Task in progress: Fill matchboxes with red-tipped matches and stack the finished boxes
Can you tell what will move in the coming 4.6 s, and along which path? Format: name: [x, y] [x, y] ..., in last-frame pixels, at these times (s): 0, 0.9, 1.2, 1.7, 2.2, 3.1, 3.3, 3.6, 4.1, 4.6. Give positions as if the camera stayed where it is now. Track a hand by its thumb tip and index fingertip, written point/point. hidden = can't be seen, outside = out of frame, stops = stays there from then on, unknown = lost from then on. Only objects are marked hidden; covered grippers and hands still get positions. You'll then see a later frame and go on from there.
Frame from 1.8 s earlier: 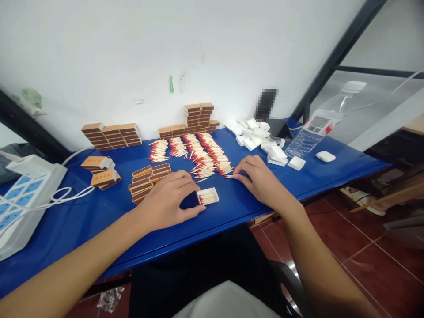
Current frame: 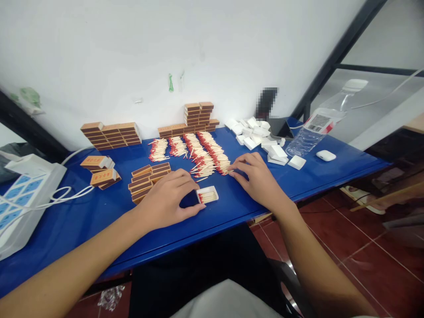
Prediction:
red-tipped match: [227, 172] [228, 175] [227, 179] [227, 178] [220, 180] hidden hidden hidden hidden hidden
right hand: [232, 171]/[226, 172] [234, 174]/[235, 176] [231, 177]/[231, 178] [231, 176]/[231, 178] [224, 180]/[225, 181] [219, 186]/[216, 188] [237, 172]/[233, 170] [236, 173]/[230, 172] [234, 176]/[233, 178] [234, 177]/[235, 179]

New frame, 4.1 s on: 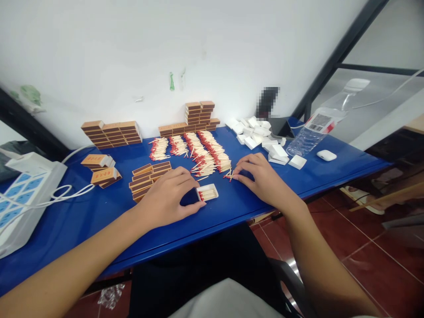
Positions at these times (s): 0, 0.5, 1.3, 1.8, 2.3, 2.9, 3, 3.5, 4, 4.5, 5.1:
small bunch of red-tipped matches: [229, 176] [231, 177] [234, 177] [233, 177] [232, 180] [209, 193] [208, 194] hidden hidden hidden hidden
red-tipped match: hidden hidden hidden hidden [231, 174] [231, 174] [231, 174] [231, 175] [226, 176] [226, 177] [208, 194]
right hand: [234, 175]/[233, 177] [235, 177]/[236, 178] [239, 171]/[239, 175] [243, 176]/[242, 179] [238, 179]/[238, 182] [213, 191]/[213, 195] [212, 193]/[211, 196] [237, 174]/[238, 178] [230, 174]/[223, 173] [231, 174]/[229, 177] [211, 191]/[210, 193]

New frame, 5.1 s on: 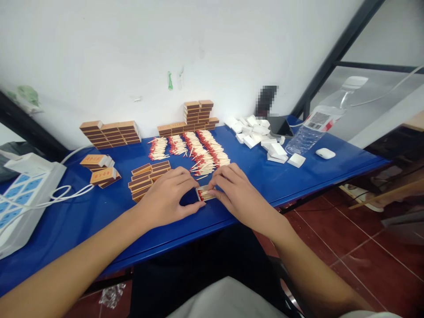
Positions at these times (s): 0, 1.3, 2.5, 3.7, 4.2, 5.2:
right hand: [210, 190]/[209, 192] [218, 178]/[218, 182] [229, 175]/[229, 175] [230, 175]/[230, 176] stops

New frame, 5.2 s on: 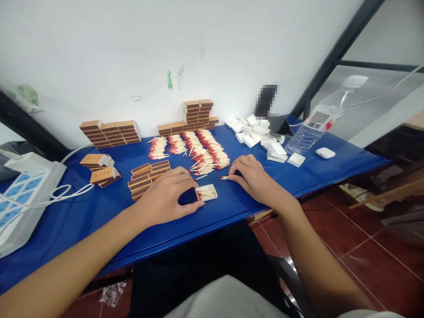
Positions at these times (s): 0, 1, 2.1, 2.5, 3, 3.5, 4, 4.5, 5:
small bunch of red-tipped matches: [225, 178] [223, 179] [211, 189] [207, 192] stops
right hand: [228, 175]/[232, 178] [226, 176]/[231, 181] [215, 184]/[218, 190] [209, 189]/[212, 191] [211, 188]/[214, 190] stops

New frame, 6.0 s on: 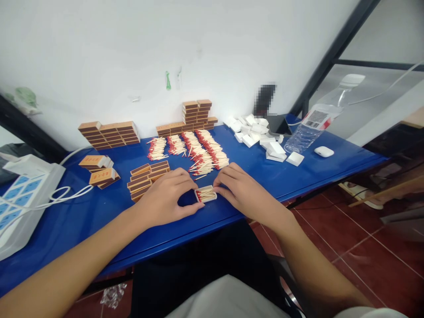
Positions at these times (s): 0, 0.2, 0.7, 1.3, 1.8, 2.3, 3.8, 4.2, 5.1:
red-tipped match: [201, 177] [201, 177] [201, 177] [201, 175] [201, 178] [207, 185] [206, 193] stops
right hand: [214, 186]/[215, 193] [214, 187]/[215, 192] [209, 188]/[210, 193] [210, 182]/[201, 174] [211, 181]/[203, 177] [210, 182]/[210, 185] [208, 193]/[211, 197] [207, 192]/[205, 196] [208, 193]/[205, 197]

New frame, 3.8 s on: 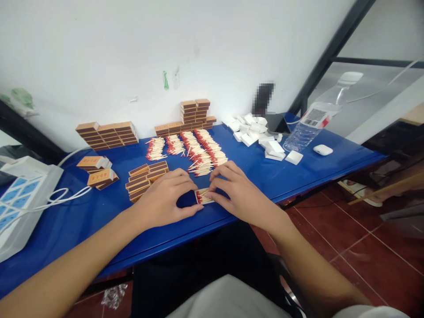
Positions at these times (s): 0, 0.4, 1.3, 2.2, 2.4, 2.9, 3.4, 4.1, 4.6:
red-tipped match: hidden hidden hidden [205, 181] [205, 180] [206, 185] [205, 189] [205, 191] hidden
right hand: [207, 193]/[209, 197] [206, 192]/[204, 196] [207, 193]/[204, 197] [212, 178]/[204, 175] [212, 178]/[205, 178] [210, 182]/[207, 185] [210, 185]/[211, 189] [210, 182]/[208, 185] [213, 178]/[207, 177]

